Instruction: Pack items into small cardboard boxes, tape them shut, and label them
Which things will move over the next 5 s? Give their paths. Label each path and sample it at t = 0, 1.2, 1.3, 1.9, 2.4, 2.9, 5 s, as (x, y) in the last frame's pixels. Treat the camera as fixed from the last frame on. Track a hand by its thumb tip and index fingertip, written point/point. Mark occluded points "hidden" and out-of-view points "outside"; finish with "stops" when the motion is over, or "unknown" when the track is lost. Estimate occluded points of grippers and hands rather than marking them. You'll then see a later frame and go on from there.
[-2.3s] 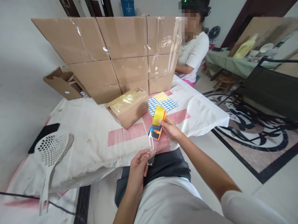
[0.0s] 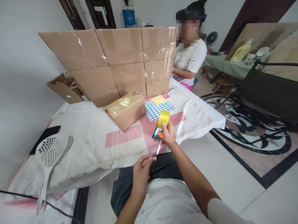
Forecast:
tape dispenser with yellow roll: (162, 125) (177, 109) (175, 109) (176, 107) stops
small taped cardboard box: (126, 110) (126, 110) (126, 110) (126, 110) (124, 109) (122, 115) (120, 114)
strip of clear tape: (158, 149) (114, 139) (113, 136) (130, 132) (133, 114) (115, 112) (111, 118)
left hand: (153, 155)/(153, 156) (107, 141)/(107, 143) (109, 136)/(109, 139) (127, 137)/(127, 137) (120, 123)/(114, 116) (114, 124)/(112, 116) (115, 132)/(108, 127)
right hand: (162, 122)/(160, 121) (179, 98)/(176, 101) (178, 100)/(176, 103) (130, 129)/(130, 133) (139, 118)/(139, 121) (107, 104)/(111, 105) (166, 96)/(163, 95)

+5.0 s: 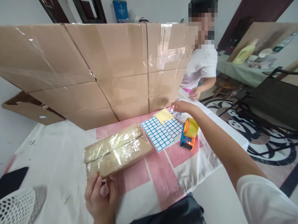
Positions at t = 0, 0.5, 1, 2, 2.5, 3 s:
small blue-edged label sticker: hidden (169, 109) (165, 116) (170, 124) (173, 123) (178, 121)
left hand: (111, 178)/(100, 177) (112, 177)/(105, 181) (158, 167)/(150, 161) (166, 126)/(168, 131) unknown
right hand: (175, 112)/(170, 110) (172, 112)/(171, 113) (167, 115)/(169, 114) (176, 122)/(172, 122) (174, 124)/(172, 122) (180, 120)/(179, 118)

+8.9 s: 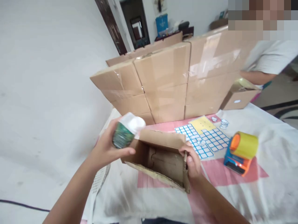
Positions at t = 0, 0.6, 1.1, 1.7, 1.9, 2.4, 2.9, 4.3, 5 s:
small cardboard box with tabbed flaps: (157, 159) (171, 156) (167, 154) (163, 158) (164, 161) (162, 166) (162, 162) (165, 162) (166, 160)
green and white tube: (127, 130) (163, 164) (167, 166) (169, 162) (169, 163) (163, 159) (163, 159) hidden hidden
left hand: (134, 148)/(129, 123) (149, 164)/(156, 158) (159, 157)/(166, 156) (168, 172)/(165, 163) (168, 173)/(166, 164) (143, 204)/(142, 190) (136, 170)/(133, 156) (169, 179)/(166, 163) (167, 173)/(166, 155)
right hand: (188, 155)/(179, 152) (194, 167)/(184, 161) (192, 162)/(183, 158) (192, 160)/(183, 158) (191, 160)/(183, 158) (178, 153)/(189, 135) (179, 151)/(179, 140) (241, 152)/(255, 145) (235, 151)/(238, 144)

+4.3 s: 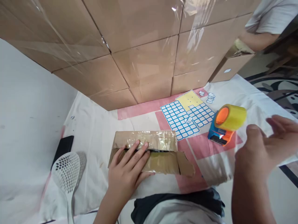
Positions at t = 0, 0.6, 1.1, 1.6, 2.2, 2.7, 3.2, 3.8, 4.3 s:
tape dispenser with yellow roll: (227, 124) (224, 127) (248, 206) (228, 167) (273, 207) (219, 161) (233, 188) (251, 175) (269, 186)
small cardboard box with tabbed flaps: (149, 153) (151, 151) (161, 196) (149, 169) (150, 164) (150, 155) (148, 159) stops
left hand: (155, 170)/(151, 151) (152, 162)/(151, 142) (193, 206)/(197, 204) (177, 171)/(170, 159) (165, 159)/(167, 138) (172, 159)/(168, 148) (214, 184)/(210, 178) (217, 209)/(213, 214) (217, 221)/(203, 220)
right hand: (238, 128)/(259, 119) (223, 125)/(226, 118) (265, 189)/(238, 174) (235, 160)/(239, 147) (235, 193)/(252, 184) (213, 160)/(210, 152) (233, 184)/(224, 169) (294, 173)/(253, 154) (266, 185)/(254, 168)

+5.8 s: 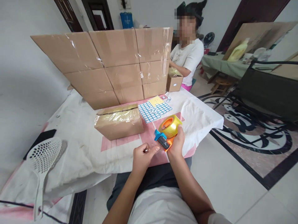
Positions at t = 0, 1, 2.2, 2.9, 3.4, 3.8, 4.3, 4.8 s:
tape dispenser with yellow roll: (168, 132) (171, 134) (165, 134) (166, 133) (170, 123) (172, 116) stops
strip of clear tape: (157, 149) (161, 148) (153, 151) (149, 148) (135, 157) (135, 157) (130, 154) (135, 148)
left hand: (157, 147)/(147, 156) (156, 146)/(153, 154) (153, 146)/(143, 156) (146, 147)/(137, 159) (130, 152)/(135, 160) (123, 156)/(127, 166) (122, 154)/(127, 160) (131, 149)/(132, 152)

